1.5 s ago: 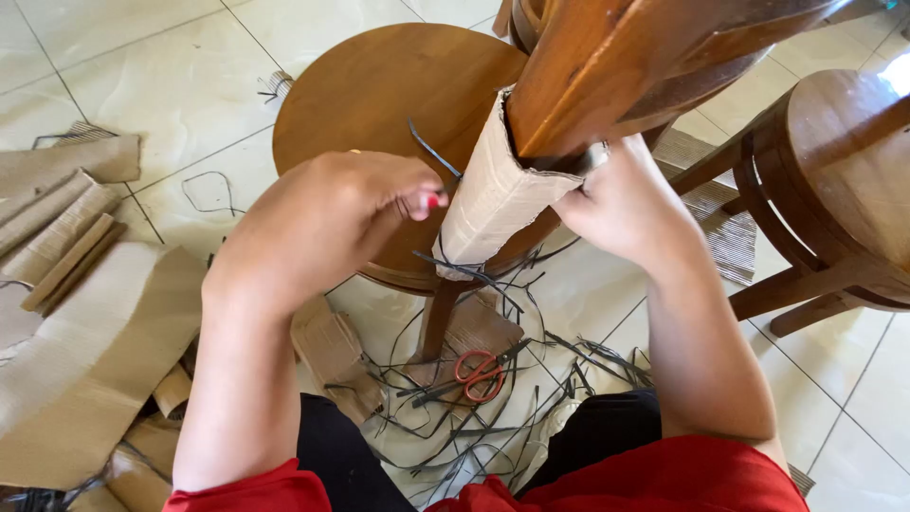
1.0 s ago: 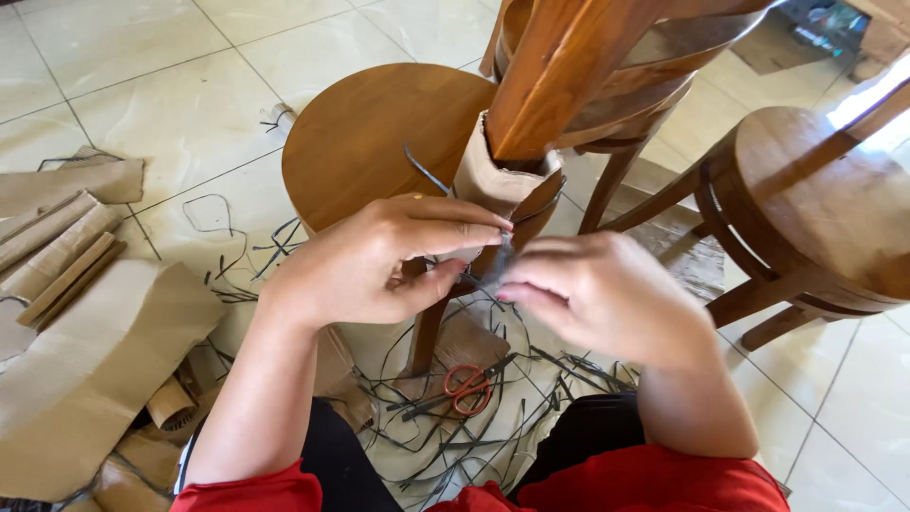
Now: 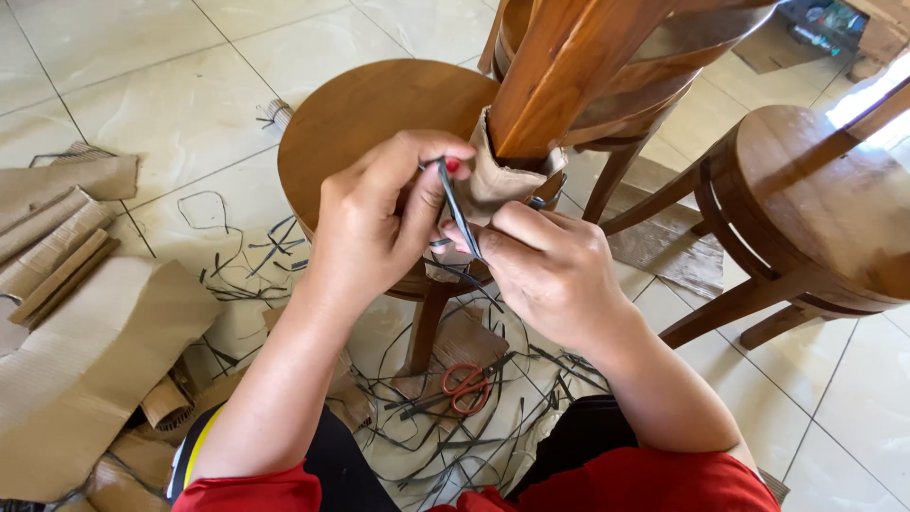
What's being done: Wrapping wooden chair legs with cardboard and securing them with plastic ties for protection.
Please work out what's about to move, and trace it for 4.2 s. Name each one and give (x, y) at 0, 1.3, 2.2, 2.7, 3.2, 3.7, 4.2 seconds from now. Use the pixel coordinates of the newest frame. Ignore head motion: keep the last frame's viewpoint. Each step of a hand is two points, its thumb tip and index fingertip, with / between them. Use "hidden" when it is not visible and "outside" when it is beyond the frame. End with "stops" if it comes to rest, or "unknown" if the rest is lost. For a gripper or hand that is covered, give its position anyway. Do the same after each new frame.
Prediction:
black plastic tie: (458, 210) (464, 246) (467, 272) (480, 220) (481, 210) (487, 211) (501, 219)
left hand: (444, 169)/(458, 147) (426, 291)/(414, 278) (422, 275)/(437, 297) (371, 252)/(360, 287) (479, 217)/(477, 105) (439, 211)/(439, 211) (483, 204)/(495, 213)
right hand: (476, 236)/(465, 232) (487, 290)/(476, 279) (490, 322)/(508, 321) (583, 226)/(593, 246) (529, 226)/(548, 229) (539, 231)/(563, 231) (539, 236)/(561, 233)

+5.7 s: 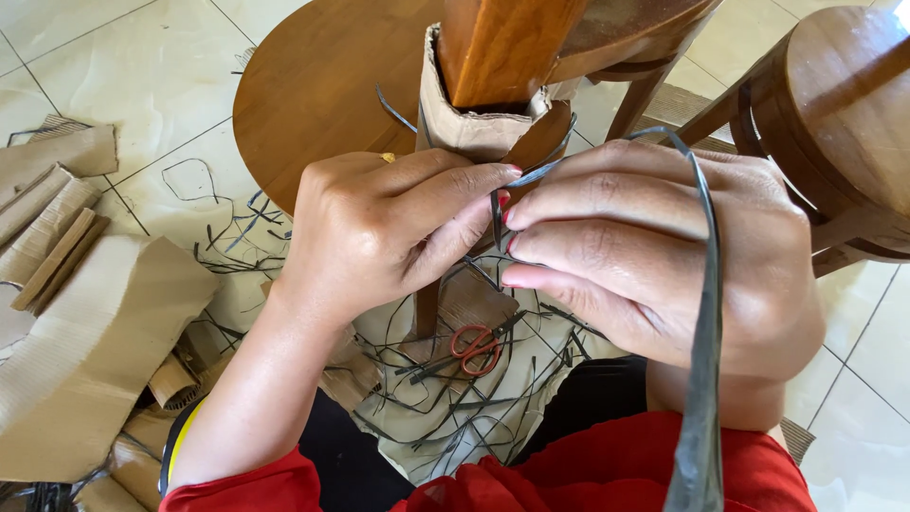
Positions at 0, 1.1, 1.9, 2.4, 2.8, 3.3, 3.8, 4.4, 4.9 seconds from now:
black plastic tie: (515, 182) (501, 191) (497, 194) (495, 196) (488, 217) (467, 228) (457, 230) (471, 219) (479, 222)
left hand: (485, 189)/(498, 167) (475, 188)/(487, 166) (473, 190)/(487, 173) (474, 191)/(492, 170) (475, 195)/(492, 175) (459, 206)/(498, 183) stops
right hand: (488, 270)/(519, 247) (518, 230)/(527, 211) (505, 240)/(511, 222) (499, 242)/(509, 230) (477, 249)/(530, 272) (476, 277)/(465, 265) (472, 268)/(456, 261) (446, 294)/(450, 296) (466, 291)/(473, 307)

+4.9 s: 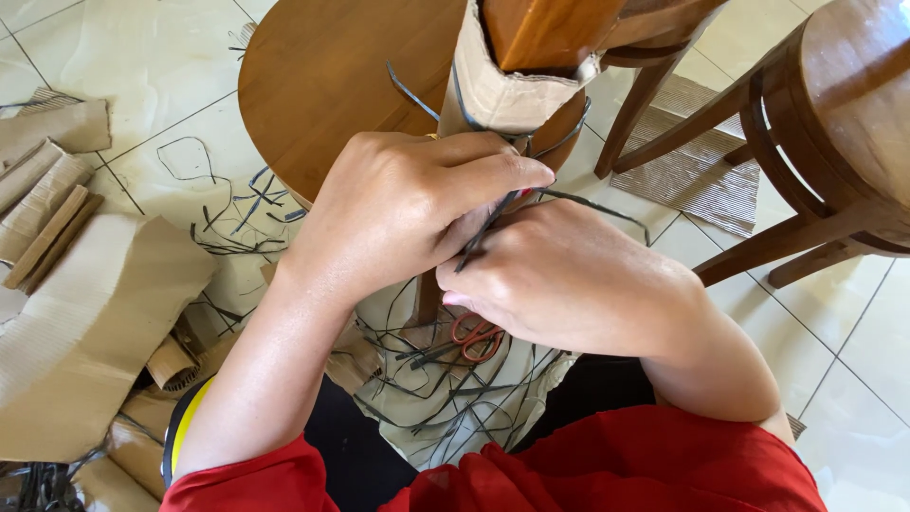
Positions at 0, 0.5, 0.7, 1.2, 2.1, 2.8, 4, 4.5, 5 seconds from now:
black plastic tie: (500, 208) (519, 179) (489, 174) (476, 146) (487, 143) (487, 146) (480, 145) (483, 139) (491, 141)
left hand: (487, 193)/(528, 167) (480, 186)/(515, 168) (473, 191)/(493, 161) (486, 153)/(474, 130) (478, 143)/(426, 99) (463, 150)/(433, 71) (449, 168)/(425, 93) (418, 120)/(395, 60) (406, 98)/(375, 38)
right hand: (482, 279)/(490, 295) (530, 206)/(546, 204) (507, 200)/(530, 200) (480, 167)/(498, 169) (503, 148)/(505, 148) (507, 174)/(503, 174) (508, 176)/(499, 175) (542, 153)/(528, 167) (555, 145)/(556, 153)

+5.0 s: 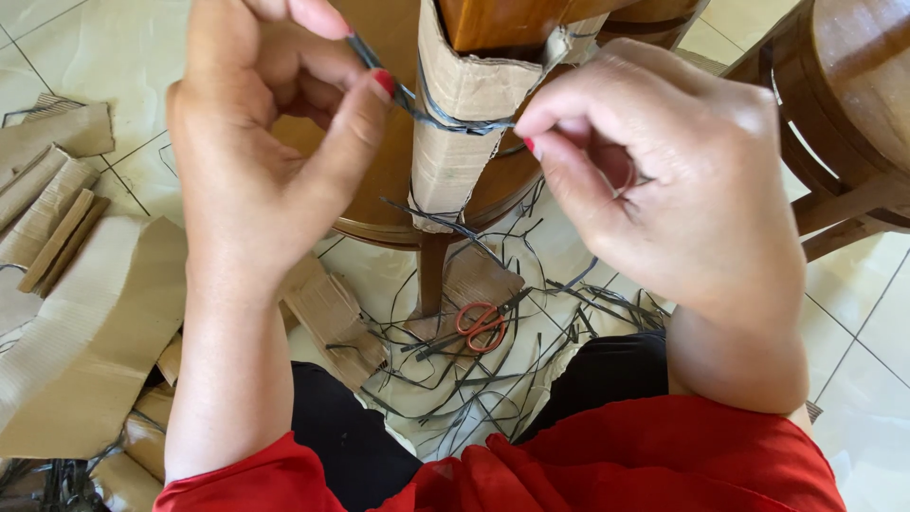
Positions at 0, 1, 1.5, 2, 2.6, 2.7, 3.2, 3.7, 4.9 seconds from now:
black plastic tie: (464, 125) (467, 127) (472, 124) (479, 124) stops
left hand: (373, 84)/(326, 20) (404, 129)/(399, 91) (427, 130)/(413, 103) (448, 140)/(434, 122) stops
right hand: (534, 126)/(532, 135) (533, 139)/(533, 133) (527, 144)/(522, 138) (516, 159)/(505, 151) (473, 195)/(462, 199) (466, 208)/(463, 208) (464, 212)/(454, 201) (464, 213)/(456, 206) (478, 211)/(463, 206)

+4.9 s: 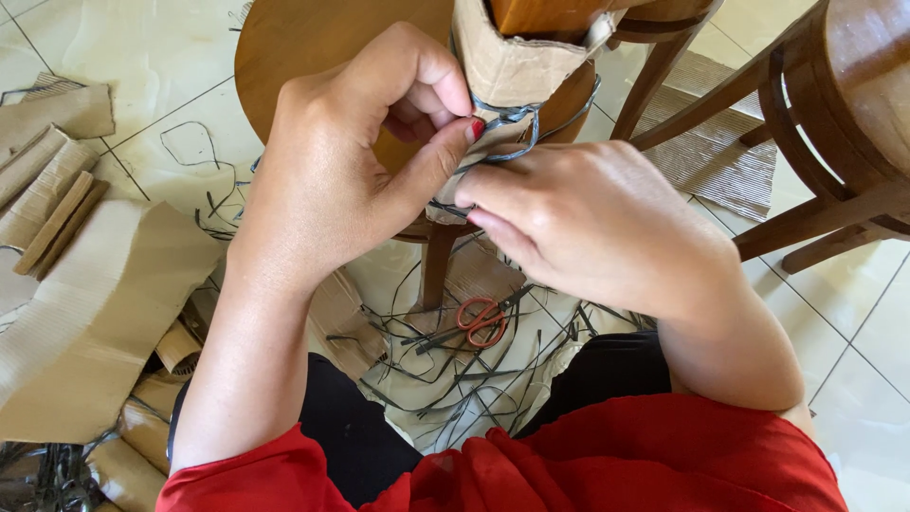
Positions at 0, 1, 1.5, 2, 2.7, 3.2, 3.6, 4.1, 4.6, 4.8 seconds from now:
black plastic tie: hidden hidden hidden hidden hidden hidden hidden (546, 298) (586, 186) (554, 213)
left hand: (465, 131)/(454, 110) (468, 143)/(445, 126) (429, 145)/(434, 129) (362, 196)/(359, 156) (419, 270)/(421, 240) (490, 285)/(480, 252) (480, 288)/(480, 251) (495, 281)/(479, 252) (477, 272)/(470, 236) (447, 240)/(445, 209)
right hand: (493, 205)/(479, 200) (559, 90)/(600, 65) (574, 76)/(584, 80) (693, 162)/(682, 102) (554, 231)/(559, 217) (495, 304)/(493, 295) (518, 319)/(532, 307) (531, 310)/(533, 308) (595, 174)/(593, 169) (572, 204)/(579, 195)

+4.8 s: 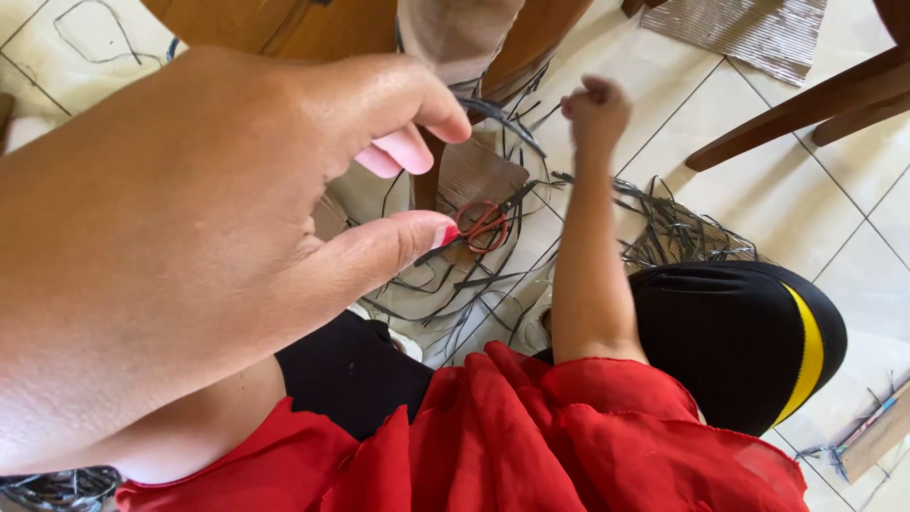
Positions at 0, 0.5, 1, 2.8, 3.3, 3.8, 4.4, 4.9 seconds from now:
black plastic tie: hidden hidden hidden (455, 227) (559, 90) outside outside (571, 39)
left hand: (427, 172)/(421, 126) (202, 125)/(207, 90) (416, 161)/(427, 103) unknown
right hand: (579, 97)/(588, 84) (454, 241)/(455, 237) (490, 203)/(487, 191) (470, 214)/(462, 211) (583, 104)/(568, 87) outside outside (661, 50)/(602, 83)

